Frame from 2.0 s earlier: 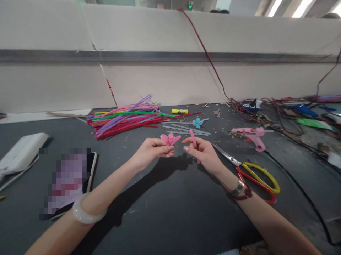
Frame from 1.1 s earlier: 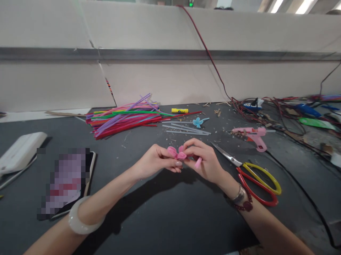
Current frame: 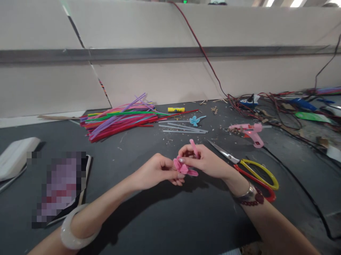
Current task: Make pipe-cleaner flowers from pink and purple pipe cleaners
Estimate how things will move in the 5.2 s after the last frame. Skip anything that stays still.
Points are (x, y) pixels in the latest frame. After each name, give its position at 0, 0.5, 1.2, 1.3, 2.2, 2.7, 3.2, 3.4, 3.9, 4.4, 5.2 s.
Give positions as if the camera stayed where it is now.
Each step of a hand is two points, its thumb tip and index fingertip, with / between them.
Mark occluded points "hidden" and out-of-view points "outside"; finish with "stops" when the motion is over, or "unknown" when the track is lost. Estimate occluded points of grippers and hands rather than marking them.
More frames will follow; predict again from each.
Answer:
pink pipe-cleaner flower: (183, 167) (178, 173) (176, 156) (175, 156) (174, 159) (177, 161) (176, 162) (175, 160) stops
short pink pipe-cleaner piece: (195, 150) (197, 155) (200, 163) (200, 162) (206, 156) (197, 150) (196, 155) (194, 150) (195, 158) (194, 159) (193, 160)
left hand: (184, 175)/(186, 180) (178, 184)/(178, 188) (181, 168)/(182, 170) (180, 167)/(181, 169) (176, 167)/(179, 174) (176, 166)/(180, 171) (175, 168)/(176, 171) (174, 167)/(174, 170) (172, 163)/(171, 169) (173, 163)/(173, 167) (174, 164)/(174, 169)

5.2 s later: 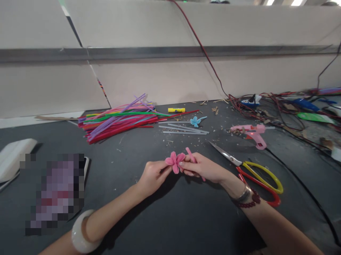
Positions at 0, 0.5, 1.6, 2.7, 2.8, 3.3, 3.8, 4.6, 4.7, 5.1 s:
pink pipe-cleaner flower: (175, 162) (173, 160) (180, 171) (183, 178) (183, 179) (185, 180) (186, 180) (187, 179) (187, 178) (187, 176)
short pink pipe-cleaner piece: (195, 163) (193, 165) (199, 154) (195, 159) (190, 161) (192, 159) (193, 156) (193, 159) (194, 159) (195, 157)
left hand: (174, 167)/(175, 172) (174, 165)/(174, 173) (181, 175)/(180, 182) (186, 182)/(188, 189) (186, 181)/(188, 189) (185, 186)/(188, 190) (185, 186)/(189, 188) (185, 180)/(188, 186) (186, 180)/(189, 185) (186, 176)/(186, 176)
right hand: (179, 165)/(186, 175) (175, 168)/(178, 178) (181, 159)/(180, 162) (179, 168)/(175, 165) (178, 170)/(177, 170) (178, 173)/(177, 175) (179, 171)/(178, 173) (176, 170)/(179, 172) (177, 170)/(178, 171) (178, 166)/(180, 167)

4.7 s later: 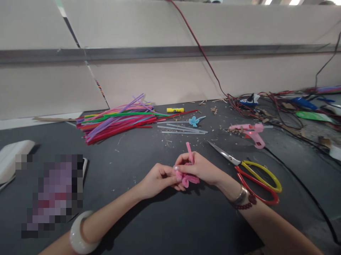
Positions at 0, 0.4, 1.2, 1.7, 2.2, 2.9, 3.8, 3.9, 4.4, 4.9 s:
pink pipe-cleaner flower: (185, 178) (185, 176) (182, 174) (174, 160) (171, 155) (171, 156) (172, 159) (172, 159) (171, 158) (181, 179)
short pink pipe-cleaner piece: (192, 159) (193, 157) (194, 159) (197, 155) (193, 158) (186, 170) (183, 174) (183, 174) (196, 158) (193, 159)
left hand: (183, 180)/(187, 185) (184, 176)/(184, 177) (183, 176)/(184, 179) (174, 163)/(174, 163) (171, 160)/(174, 159) (171, 162)/(178, 165) (172, 165)/(175, 166) (172, 165)/(174, 165) (172, 165)/(174, 166) (181, 184)/(184, 185)
right hand: (174, 170)/(176, 172) (176, 166)/(178, 168) (175, 164)/(177, 166) (179, 165)/(174, 158) (174, 160)/(170, 161) (178, 161)/(171, 163) (178, 170)/(171, 171) (178, 171)/(172, 171) (177, 159)/(174, 163) (176, 167)/(175, 168)

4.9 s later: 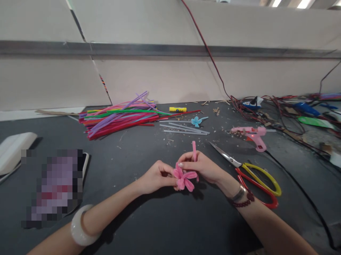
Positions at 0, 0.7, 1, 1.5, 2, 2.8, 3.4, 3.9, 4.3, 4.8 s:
pink pipe-cleaner flower: (183, 178) (184, 176) (183, 176) (184, 176) (181, 170) (181, 173) (181, 173) (175, 161) (175, 164) (173, 159)
short pink pipe-cleaner piece: (196, 159) (195, 157) (193, 159) (194, 157) (201, 155) (200, 154) (199, 156) (198, 154) (198, 157) (199, 155)
left hand: (183, 184)/(185, 184) (183, 185)/(185, 186) (185, 182)/(186, 184) (183, 182)/(185, 184) (182, 175)/(183, 177) (183, 179)/(184, 180) (182, 177)/(180, 183) (175, 165)/(175, 170) (177, 168)/(177, 173) (175, 163)/(176, 166)
right hand: (178, 166)/(177, 167) (176, 166)/(175, 170) (177, 167)/(173, 168) (177, 169)/(179, 168) (185, 162)/(183, 157) (183, 168)/(182, 161) (183, 162)/(179, 160) (182, 164)/(187, 173) (181, 167)/(187, 176) (181, 161)/(188, 176)

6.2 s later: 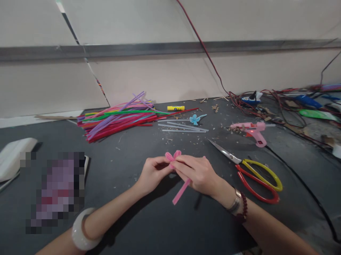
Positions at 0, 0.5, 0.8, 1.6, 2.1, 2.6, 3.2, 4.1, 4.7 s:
pink pipe-cleaner flower: (173, 159) (173, 161) (173, 159) (172, 154) (172, 157) (172, 155) (172, 170) (176, 209) (181, 165)
short pink pipe-cleaner piece: (182, 191) (189, 186) (194, 157) hidden hidden hidden hidden hidden hidden
left hand: (176, 166)/(177, 165) (176, 168)/(177, 166) (173, 164)/(174, 166) (172, 160)/(175, 158) (174, 164)/(176, 163) (172, 162)/(175, 161) (171, 174)/(173, 180) (177, 213)/(175, 205) (185, 174)/(186, 180)
right hand: (179, 167)/(171, 166) (179, 170)/(173, 165) (184, 162)/(182, 148) (177, 158)/(176, 162) (176, 162)/(178, 165) (176, 159)/(177, 162) (172, 171)/(171, 167) (175, 200)/(170, 196) (188, 179)/(179, 183)

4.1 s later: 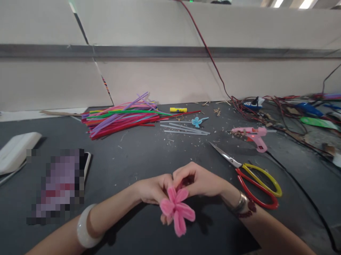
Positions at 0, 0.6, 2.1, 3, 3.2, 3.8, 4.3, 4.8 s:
pink pipe-cleaner flower: (176, 208) (182, 165) (195, 172) (190, 168) (190, 170) (190, 172) (191, 175) (191, 168)
short pink pipe-cleaner piece: hidden hidden hidden (212, 203) hidden hidden hidden (214, 191)
left hand: (177, 212)/(175, 205) (186, 175)/(186, 181) (188, 171)/(192, 167) (191, 176)/(193, 177) (192, 177)/(192, 185) (188, 175)/(187, 184) (190, 182)/(190, 186) (191, 177)/(193, 173)
right hand: (176, 199)/(171, 195) (188, 180)/(179, 183) (196, 179)/(194, 178) (196, 177)/(196, 177) (196, 176)/(194, 175) (195, 179)/(192, 177) (197, 184)/(195, 187) (202, 179)/(199, 182)

